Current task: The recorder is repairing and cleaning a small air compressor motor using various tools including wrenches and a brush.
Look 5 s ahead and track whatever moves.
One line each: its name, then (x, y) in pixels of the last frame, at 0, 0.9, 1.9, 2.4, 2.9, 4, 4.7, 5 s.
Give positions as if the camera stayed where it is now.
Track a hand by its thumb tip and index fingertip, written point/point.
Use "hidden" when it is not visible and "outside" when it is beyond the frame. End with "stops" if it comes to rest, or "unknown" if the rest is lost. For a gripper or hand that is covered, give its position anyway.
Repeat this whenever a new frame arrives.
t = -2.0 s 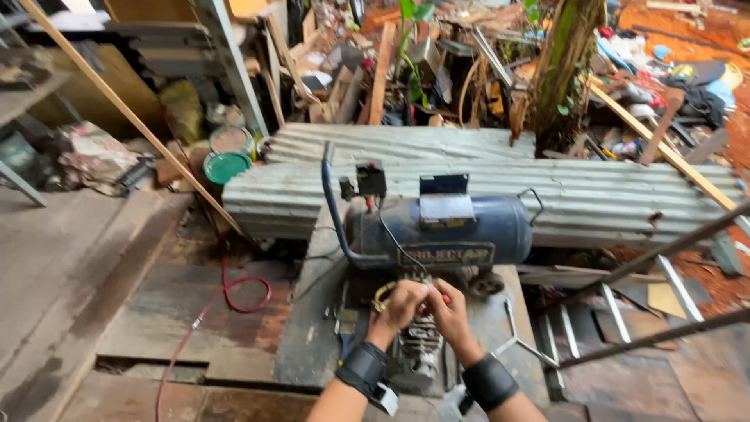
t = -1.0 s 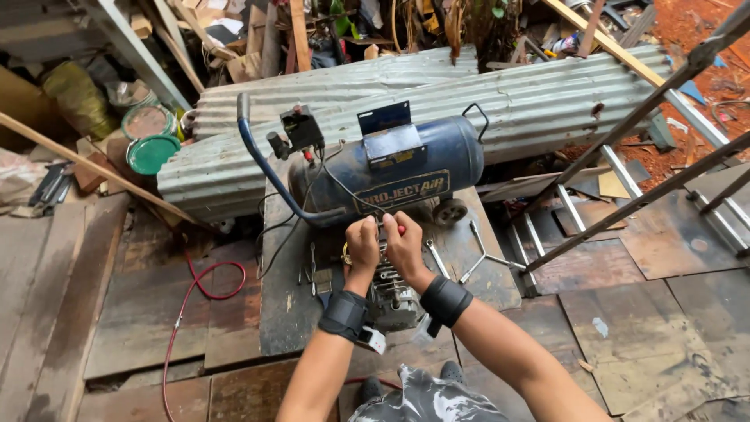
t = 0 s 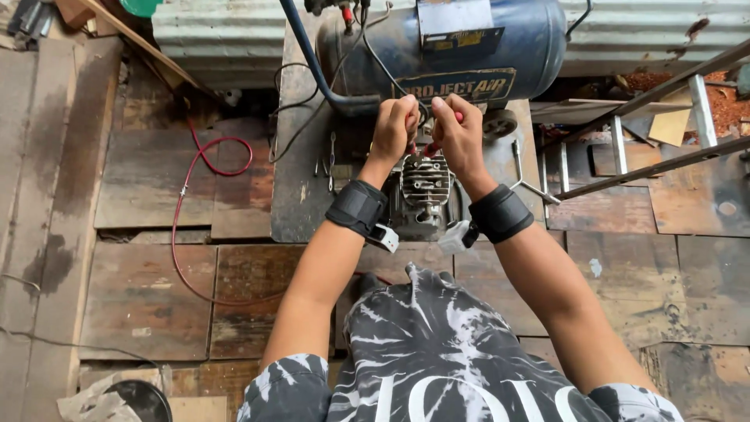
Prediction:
red-handled pliers: (427, 143) (424, 144) (424, 143) (418, 142) (422, 138) (413, 136) (414, 132) (421, 131)
right hand: (439, 102)/(446, 127) (434, 96)/(442, 121) (427, 99)/(438, 123) (428, 102)/(438, 130) (435, 103)/(440, 129) (420, 110)/(429, 136) stops

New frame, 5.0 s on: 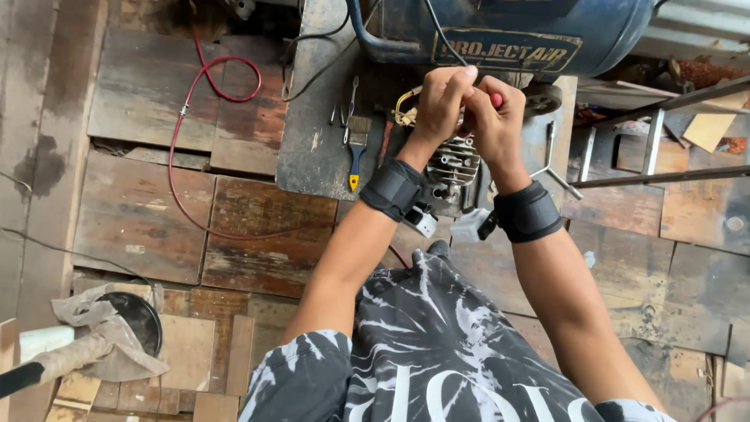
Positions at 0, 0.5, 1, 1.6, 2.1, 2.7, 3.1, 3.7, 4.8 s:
red-handled pliers: (471, 115) (474, 118) (489, 124) (467, 145) (462, 144) (463, 141) (448, 137) (425, 131) (473, 136)
left hand: (468, 73)/(459, 100) (463, 82)/(462, 105) (557, 164)/(541, 154) (472, 162)/(456, 128) (475, 155)/(441, 125) (462, 150)/(440, 129) (445, 145)/(425, 125) (434, 140)/(414, 121) (471, 152)/(456, 122)
right hand: (473, 90)/(481, 118) (512, 80)/(482, 107) (579, 132)/(524, 121) (485, 164)/(488, 147) (479, 170)/(482, 150) (478, 164)/(484, 153) (463, 159)/(469, 151) (442, 152)/(450, 134) (479, 164)/(487, 153)

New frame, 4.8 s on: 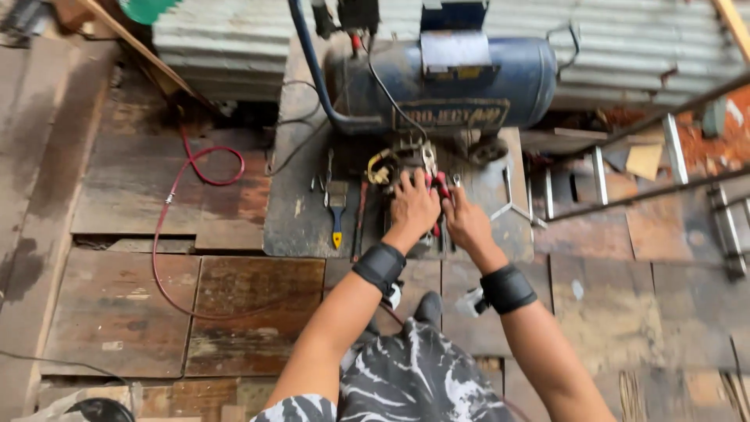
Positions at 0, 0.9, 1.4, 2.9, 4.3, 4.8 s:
red-handled pliers: (435, 179) (431, 173) (432, 171) (470, 202) stops
left hand: (436, 192)/(419, 169) (430, 182)/(413, 162) (430, 189)/(422, 174) (413, 207)/(401, 189) (345, 222)/(338, 221) (350, 234)/(348, 229)
right hand: (444, 202)/(450, 192) (443, 196)/(449, 181) (445, 195)/(445, 180) (455, 219)/(462, 223) (472, 191)/(474, 183) (431, 204)/(430, 186)

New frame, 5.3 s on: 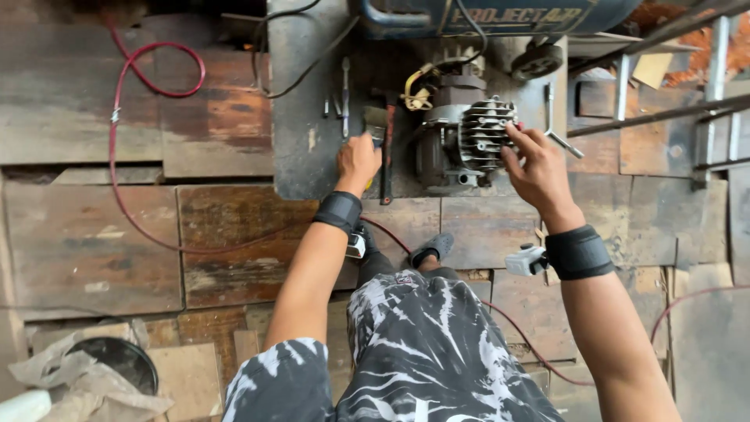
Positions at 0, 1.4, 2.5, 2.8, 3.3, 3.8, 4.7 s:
finned compressor motor: (464, 129) (489, 113) (490, 116) (494, 122) (486, 118) (489, 121) (480, 117)
left hand: (380, 152)/(372, 150) (482, 116)/(481, 110) (478, 124)/(477, 120) (480, 124)/(477, 120) (507, 153)/(462, 95) (496, 149)/(468, 95) (483, 153)/(471, 82)
right hand: (507, 149)/(509, 125) (509, 160)/(507, 156) (470, 153)/(471, 158) (468, 151)/(468, 156) (469, 151)/(467, 158) (479, 153)/(481, 156) (472, 146)/(477, 150)

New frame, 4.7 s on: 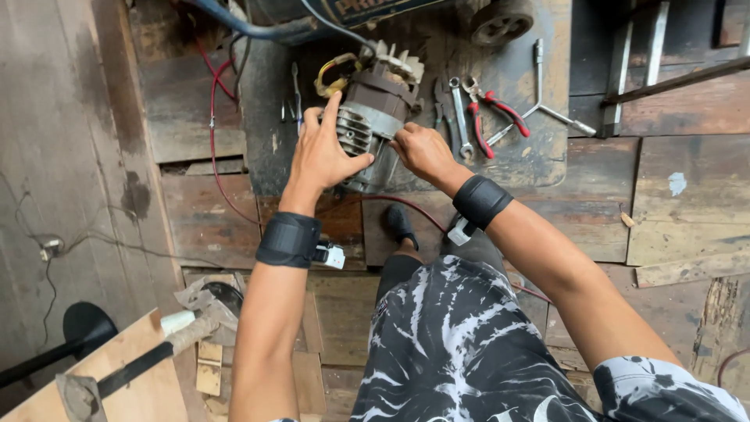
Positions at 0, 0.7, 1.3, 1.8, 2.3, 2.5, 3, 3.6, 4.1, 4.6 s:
finned compressor motor: (373, 117) (345, 140) (338, 147) (302, 171) (302, 171) (314, 154) (318, 132) (322, 120) (331, 115) (320, 101)
blue and yellow paintbrush: (299, 169) (299, 169) (300, 159) (217, 164) (262, 141) (336, 127) (367, 117) (375, 136) (394, 187) (397, 175)
left hand: (369, 159)/(332, 90) (287, 167)/(281, 166) (320, 177)/(311, 170) (252, 190)/(240, 184) (294, 160)/(274, 147) (288, 167)/(264, 141) (302, 177)/(247, 126) (304, 164)/(247, 112) (317, 152)/(261, 102) (275, 78)/(254, 44)
right hand: (389, 144)/(402, 146) (382, 154)/(396, 156) (387, 160)/(397, 161) (366, 146)/(356, 125) (298, 144)/(271, 131) (324, 150)/(327, 120) (371, 113)/(378, 103) (375, 135)/(380, 126) (402, 183)/(400, 173) (368, 169)/(372, 162)

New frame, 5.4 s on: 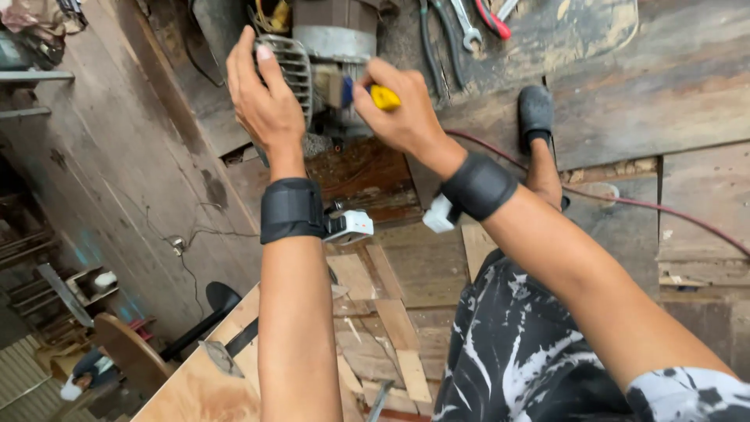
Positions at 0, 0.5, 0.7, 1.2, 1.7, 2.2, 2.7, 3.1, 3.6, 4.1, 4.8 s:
finned compressor motor: (327, 53) (329, 52) (332, 51) (334, 59) (339, 58) (333, 61) (327, 53) (311, 77) (313, 83) (315, 89) (314, 77)
blue and yellow paintbrush: (348, 90) (341, 56) (335, 55) (355, 121) (366, 118) (354, 159) (347, 95) (325, 75) (345, 110) (335, 102) (367, 125)
left hand: (262, 51)/(248, 28) (261, 51)/(247, 34) (260, 53)/(247, 35) (264, 55)/(247, 37) (277, 58)/(257, 40) (250, 76)/(243, 46) (266, 60)/(249, 37) (267, 72)/(245, 54) unknown
right hand: (357, 93)/(369, 94) (350, 81)/(353, 82) (349, 65)/(347, 50) (367, 126)/(372, 120) (370, 143)/(375, 137) (365, 159)/(368, 150) (345, 103)/(352, 94) (324, 80)/(329, 72) (358, 131)/(351, 120) (348, 121)/(346, 111) (387, 149)/(379, 138)

